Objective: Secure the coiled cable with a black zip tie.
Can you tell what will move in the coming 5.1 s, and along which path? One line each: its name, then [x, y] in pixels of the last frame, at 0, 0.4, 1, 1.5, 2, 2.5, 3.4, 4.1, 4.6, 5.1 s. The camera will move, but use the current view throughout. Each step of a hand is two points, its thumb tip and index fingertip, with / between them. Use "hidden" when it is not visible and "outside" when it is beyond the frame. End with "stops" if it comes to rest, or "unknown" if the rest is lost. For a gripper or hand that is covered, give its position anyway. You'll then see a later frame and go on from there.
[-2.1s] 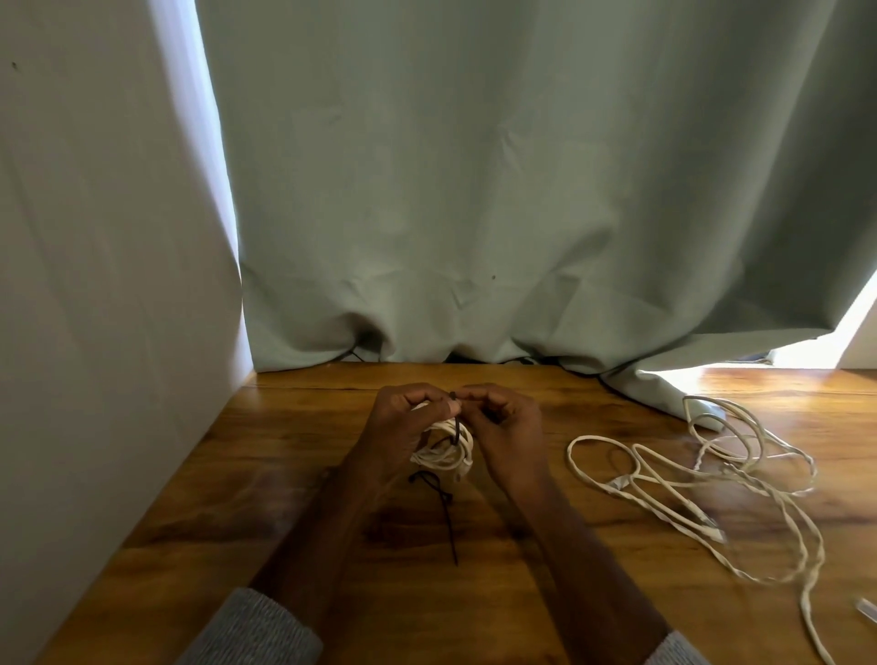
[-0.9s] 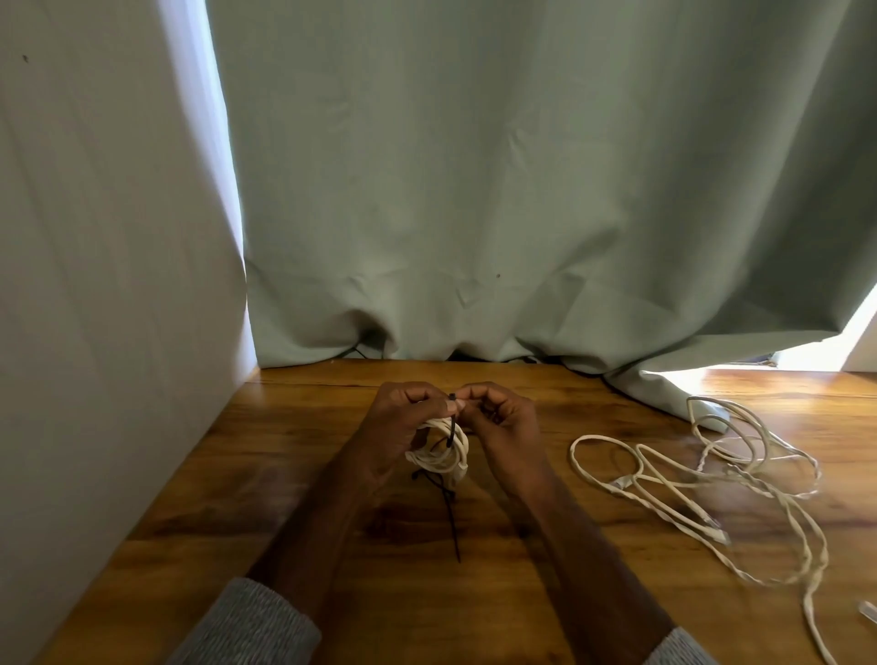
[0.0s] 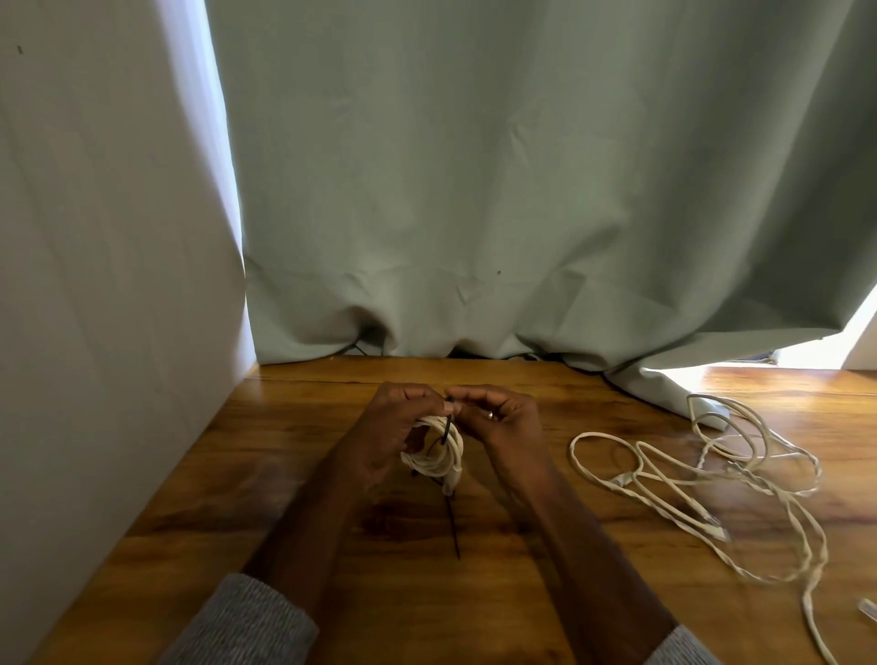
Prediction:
coiled white cable: [434, 448] [431, 450] [448, 433] [412, 425] [413, 414] [409, 416] [432, 423] [447, 415] [437, 416] [441, 424]
black zip tie: [448, 421] [446, 422] [468, 398] [417, 433] [424, 424] [420, 425] [440, 409] [469, 382] [453, 379] [453, 374]
left hand: [447, 404]/[449, 419] [446, 407]/[450, 421] [448, 385]/[448, 400] [398, 380]/[404, 390] [393, 371]/[402, 383] [392, 370]/[402, 379] [422, 369]/[430, 397] [437, 373]/[448, 376] [447, 378]/[447, 367] [444, 373]/[447, 376]
right hand: [453, 407]/[450, 390] [455, 403]/[447, 397] [492, 375]/[484, 386] [487, 380]/[480, 387] [436, 424]/[436, 406] [432, 422]/[425, 412] [456, 391]/[444, 383] [488, 352]/[480, 357] [457, 351]/[448, 358] [468, 343]/[463, 345]

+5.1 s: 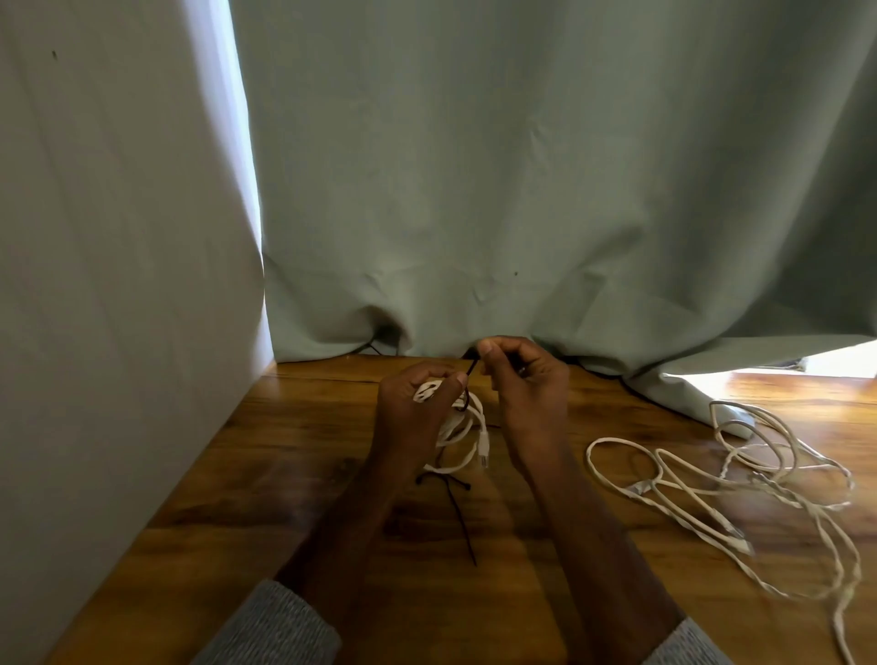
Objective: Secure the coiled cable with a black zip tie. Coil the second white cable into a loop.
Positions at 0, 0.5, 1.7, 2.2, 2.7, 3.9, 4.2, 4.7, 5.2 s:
coiled white cable: [456, 426] [461, 429] [434, 429] [342, 435] [338, 439] [321, 435] stops
black zip tie: [469, 376] [495, 382] [468, 376] [357, 373] [344, 379] [346, 396] stops
twisted white cable: [693, 521] [693, 521] [693, 521] [693, 521] [693, 521] [679, 483] [662, 482] [631, 463] [660, 431]
left hand: [459, 375]/[462, 378] [493, 428]/[482, 390] [448, 399]/[453, 390] [339, 398]/[344, 396] [341, 398]/[323, 398] [665, 502]/[668, 482] [631, 484]/[635, 472] [601, 435]/[612, 434] [665, 459]/[659, 428]
right hand: [485, 345]/[479, 347] [524, 341]/[516, 344] [481, 350]/[466, 370] [424, 398]/[422, 413] [391, 443]/[388, 440] [693, 506]/[688, 491] [686, 497]/[677, 482] [645, 476]/[648, 470] [684, 384]/[665, 376]

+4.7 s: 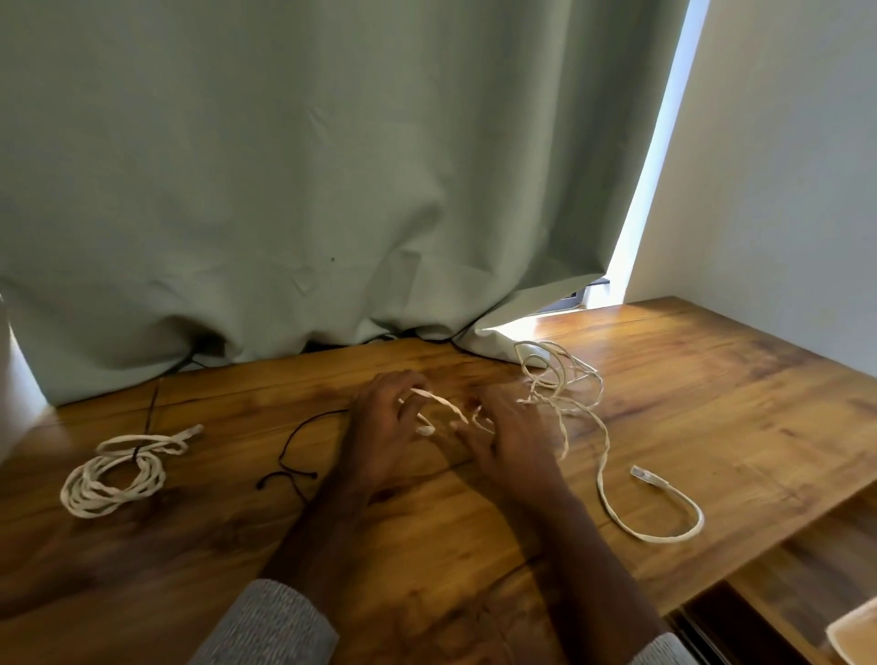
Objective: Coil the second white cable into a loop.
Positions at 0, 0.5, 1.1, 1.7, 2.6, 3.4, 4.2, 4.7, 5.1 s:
twisted white cable: [445, 409] [463, 376] [456, 357] [484, 328] [463, 258] [441, 258] [435, 239] [388, 229] [377, 225]
smooth white cable: [562, 380] [562, 380] [562, 380] [562, 380] [562, 380] [531, 396] [537, 383] [514, 409] [519, 400]
left hand: [422, 392]/[432, 389] [473, 398]/[467, 374] [463, 364]/[437, 350] [496, 348]/[468, 333] [464, 272]/[438, 265] [433, 241]/[428, 247] [424, 219]/[418, 224] [379, 212]/[373, 218] [365, 206]/[361, 210]
right hand: [458, 416]/[463, 411] [471, 332]/[459, 329] [553, 348]/[525, 320] [489, 311]/[486, 314] [516, 291]/[512, 305] [479, 352]/[476, 319] [526, 319]/[536, 314] [531, 402]/[500, 383] [540, 412]/[521, 394]

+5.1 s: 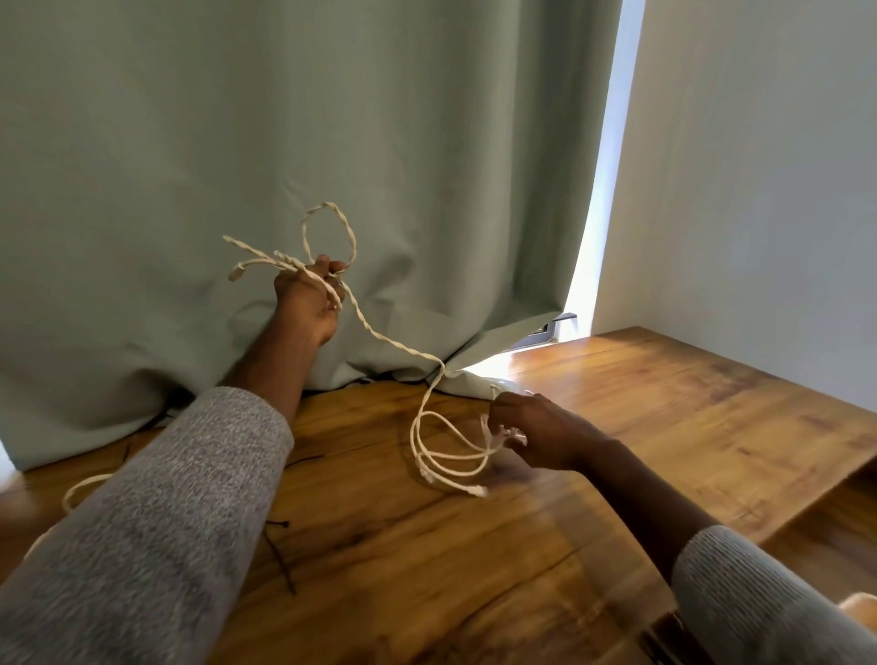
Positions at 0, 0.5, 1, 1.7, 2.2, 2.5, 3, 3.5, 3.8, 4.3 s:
twisted white cable: [340, 281] [347, 295] [343, 301] [404, 385] [430, 410] [379, 438] [381, 421] [392, 415] [370, 442] [373, 429]
smooth white cable: [491, 436] [496, 407] [577, 423] [540, 427] stops
left hand: [331, 263]/[326, 267] [340, 279]/[334, 282] [337, 286]/[334, 289] [375, 376]/[368, 375] [376, 461]/[371, 449] [324, 387]/[333, 424] [327, 398]/[356, 424] [317, 370]/[331, 358] [350, 389]/[360, 395] [360, 396]/[392, 438]
right hand: [506, 447]/[486, 431] [486, 387]/[476, 384] [477, 411]/[461, 402] [516, 332]/[510, 326] [447, 354]/[434, 344] [375, 392]/[354, 389] [342, 397]/[326, 425] [344, 456]/[352, 448] [371, 448]/[384, 454] [381, 403]/[373, 406]

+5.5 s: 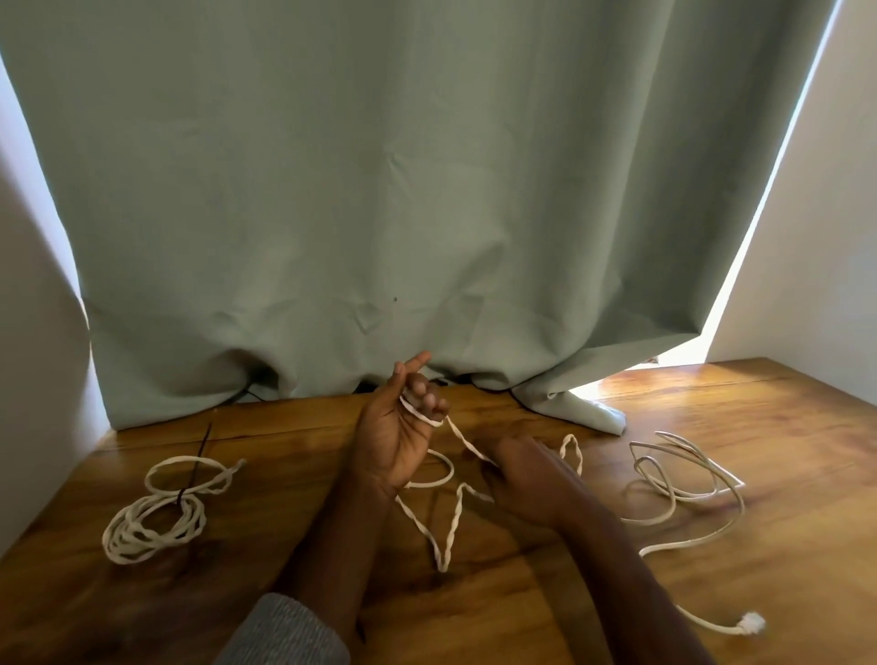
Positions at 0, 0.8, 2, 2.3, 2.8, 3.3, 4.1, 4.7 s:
twisted white cable: [456, 473] [459, 489] [503, 470] [511, 473] [509, 475] [538, 459] [539, 499] [526, 480]
smooth white cable: [685, 487] [685, 487] [652, 465] [659, 466] [649, 456] [640, 441] [677, 482] [677, 482]
left hand: [402, 366]/[434, 355] [488, 413]/[506, 444] [457, 398]/[471, 441] [469, 399]/[481, 443] [455, 387]/[466, 430] [454, 389]/[469, 430] [543, 419]/[542, 463] [461, 385]/[490, 430]
right hand: [475, 469]/[470, 465] [489, 448]/[489, 439] [546, 409]/[546, 398] [526, 407]/[542, 372] [535, 390]/[528, 404] [692, 371]/[684, 370] [489, 396]/[482, 392] [510, 421]/[503, 383]

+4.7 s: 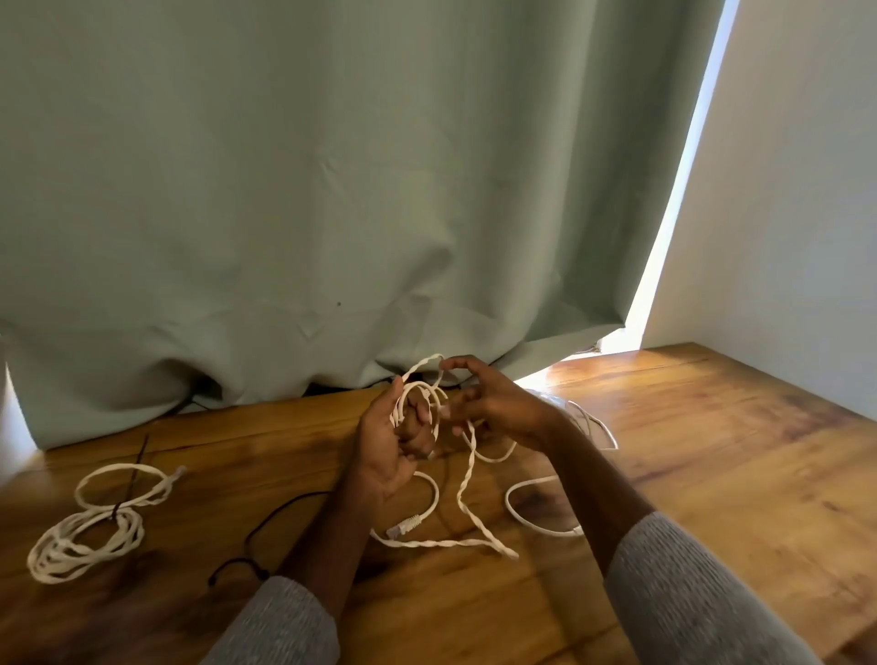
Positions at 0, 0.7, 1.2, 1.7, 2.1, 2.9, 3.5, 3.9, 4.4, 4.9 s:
twisted white cable: [463, 466] [471, 466] [457, 471] [449, 441] [441, 448] [448, 442] [434, 458] [398, 449] [389, 463] [395, 499]
left hand: [400, 381]/[426, 421] [395, 393]/[429, 418] [395, 397]/[431, 415] [411, 402]/[432, 429] [414, 399]/[428, 434] [392, 391]/[431, 420] [388, 405]/[423, 451] [365, 404]/[413, 397] [367, 411]/[393, 396] [392, 414]/[398, 392]
right hand: [448, 412]/[441, 376] [494, 453]/[490, 450] [458, 489]/[466, 482] [469, 445]/[465, 429] [456, 455]/[465, 438] [498, 456]/[480, 431] [439, 405]/[427, 402] [411, 460]/[392, 454] [399, 484]/[386, 472] [401, 538]/[384, 529]

